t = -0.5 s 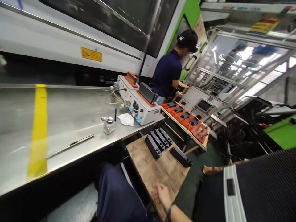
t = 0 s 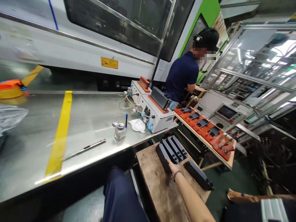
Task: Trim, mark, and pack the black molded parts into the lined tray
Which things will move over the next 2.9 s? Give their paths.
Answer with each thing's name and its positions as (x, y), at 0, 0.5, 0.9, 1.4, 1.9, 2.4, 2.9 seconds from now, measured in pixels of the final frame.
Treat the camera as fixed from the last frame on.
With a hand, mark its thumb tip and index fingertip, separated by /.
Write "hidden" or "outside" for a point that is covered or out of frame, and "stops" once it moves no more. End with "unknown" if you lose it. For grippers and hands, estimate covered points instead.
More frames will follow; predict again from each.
black molded plastic part: (145, 173) (109, 202) outside outside outside outside outside
slim metal trimming knife: (85, 149) (85, 149) (76, 154) (82, 183) outside outside outside

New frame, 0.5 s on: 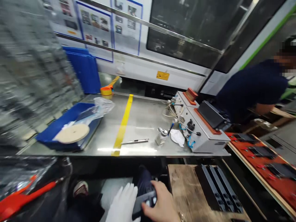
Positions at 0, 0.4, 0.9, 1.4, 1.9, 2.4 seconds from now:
black molded plastic part: (144, 202) (84, 215) outside outside outside outside
slim metal trimming knife: (136, 142) (129, 143) (131, 170) outside outside (112, 217)
left hand: (129, 212)/(132, 195) (81, 221)/(86, 207) (61, 219)/(79, 211) outside outside outside
right hand: (145, 207)/(151, 184) (126, 144)/(129, 142) (129, 177)/(128, 179) (101, 221)/(92, 218) outside outside

